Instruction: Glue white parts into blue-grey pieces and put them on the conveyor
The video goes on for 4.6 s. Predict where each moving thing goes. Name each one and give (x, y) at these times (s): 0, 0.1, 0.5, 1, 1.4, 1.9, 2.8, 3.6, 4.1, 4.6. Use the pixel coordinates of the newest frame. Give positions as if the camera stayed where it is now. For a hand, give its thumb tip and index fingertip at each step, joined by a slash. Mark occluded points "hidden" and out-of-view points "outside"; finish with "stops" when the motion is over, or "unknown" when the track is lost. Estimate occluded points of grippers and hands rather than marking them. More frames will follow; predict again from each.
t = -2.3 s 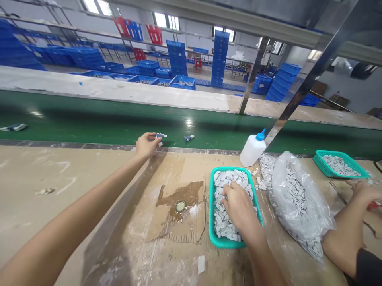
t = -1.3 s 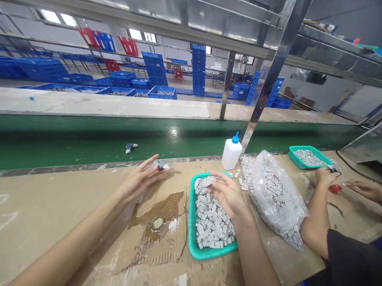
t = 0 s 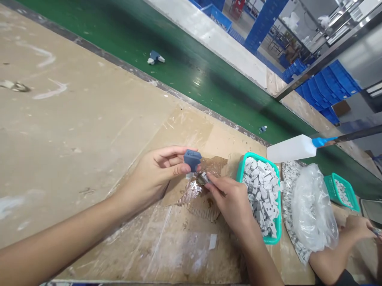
blue-grey plastic piece: (192, 159) (189, 155) (192, 158) (188, 156) (189, 155) (201, 177) (198, 180) (211, 149) (186, 74) hidden
blue-grey plastic piece: (263, 128) (263, 128) (263, 128) (263, 128) (263, 128) (263, 128) (263, 128) (263, 128) (263, 128) (253, 85)
small white part: (204, 176) (204, 176) (201, 177) (203, 175) (204, 173) (209, 177) (196, 171) (213, 143) hidden hidden
left hand: (197, 169)/(194, 155) (193, 163)/(192, 153) (197, 167)/(193, 155) (196, 161)/(191, 154) (195, 160)/(191, 154) (200, 181)/(203, 174) (207, 184)/(203, 174) (216, 146)/(211, 140) (199, 77)/(189, 76) (209, 89)/(201, 84)
right hand: (207, 185)/(201, 173) (207, 184)/(200, 175) (205, 186)/(198, 176) (208, 184)/(200, 173) (213, 183)/(203, 173) (223, 186)/(211, 178) (204, 183)/(191, 175) (264, 173)/(258, 165) (250, 173)/(240, 171) (272, 172)/(261, 171)

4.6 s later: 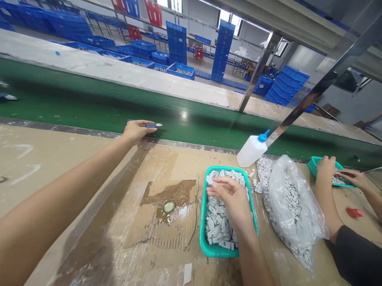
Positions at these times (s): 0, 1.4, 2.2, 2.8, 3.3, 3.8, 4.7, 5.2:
blue-grey plastic piece: (152, 126) (132, 192) (138, 194) (151, 207) (152, 213) (149, 215) (109, 214) (118, 193)
small white part: (210, 180) (165, 207) (163, 208) (157, 204) (153, 208) (151, 210) (144, 197) (147, 180)
left hand: (162, 127)/(157, 125) (149, 194)/(153, 187) (149, 198)/(153, 192) (156, 214)/(158, 206) (154, 217)/(156, 208) (156, 219)/(158, 211) (143, 205)/(144, 196) (149, 184)/(150, 173)
right hand: (212, 180)/(212, 181) (169, 213)/(164, 209) (169, 215)/(163, 210) (170, 209)/(153, 201) (170, 212)/(147, 208) (171, 212)/(142, 212) (201, 189)/(198, 176) (220, 190)/(213, 186)

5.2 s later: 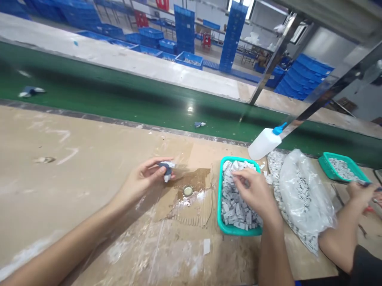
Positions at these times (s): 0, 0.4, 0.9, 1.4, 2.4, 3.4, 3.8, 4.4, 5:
blue-grey plastic piece: (167, 169) (175, 115) (167, 116) (167, 116) (167, 116) (167, 116) (167, 116) hidden hidden
blue-grey plastic piece: (199, 125) (199, 125) (189, 120) (185, 141) (171, 174) (178, 176) (186, 188) (187, 193) (182, 193)
small white part: hidden hidden hidden (229, 175) (189, 188) (185, 187) (183, 188) (178, 190) (175, 189)
left hand: (174, 168)/(173, 159) (166, 117)/(168, 121) (189, 124)/(185, 121) (182, 142)/(181, 133) (173, 176)/(175, 166) (175, 185)/(171, 177) (180, 194)/(180, 186) (180, 198)/(179, 190) (181, 198)/(179, 190)
right hand: (235, 178)/(228, 174) (236, 185)/(227, 186) (233, 190)/(227, 187) (226, 182)/(225, 172) (193, 192)/(188, 187) (192, 193)/(183, 189) (198, 191)/(179, 188) (195, 193)/(173, 191) (196, 193)/(170, 190)

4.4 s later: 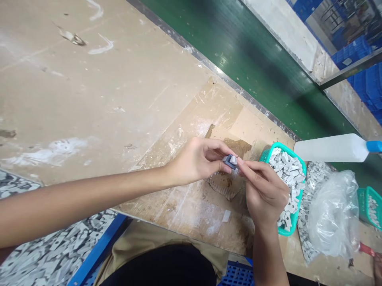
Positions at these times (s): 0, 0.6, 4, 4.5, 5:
blue-grey plastic piece: (230, 163) (228, 161) hidden hidden (241, 65)
right hand: (248, 171)/(237, 161) (249, 172)/(230, 158) (267, 169)/(270, 168) (274, 164)/(272, 158) (271, 170)/(267, 159)

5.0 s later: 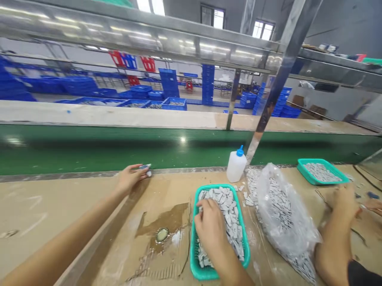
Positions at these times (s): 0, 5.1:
blue-grey plastic piece: (145, 168) (43, 165)
left hand: (146, 167)/(145, 166) (145, 175)/(145, 176)
right hand: (205, 214)/(196, 207) (204, 204)/(208, 201)

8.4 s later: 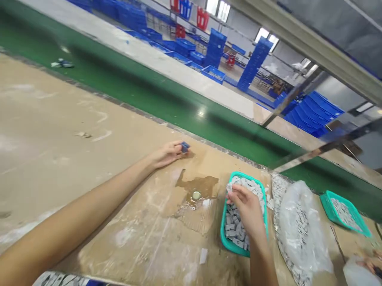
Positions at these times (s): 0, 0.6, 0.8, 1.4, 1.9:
small white part: (229, 188) (196, 191) (195, 193) stops
right hand: (227, 190)/(222, 187) (200, 199)/(195, 191) (200, 200)/(193, 194) (199, 201)/(190, 196) (199, 201)/(191, 196)

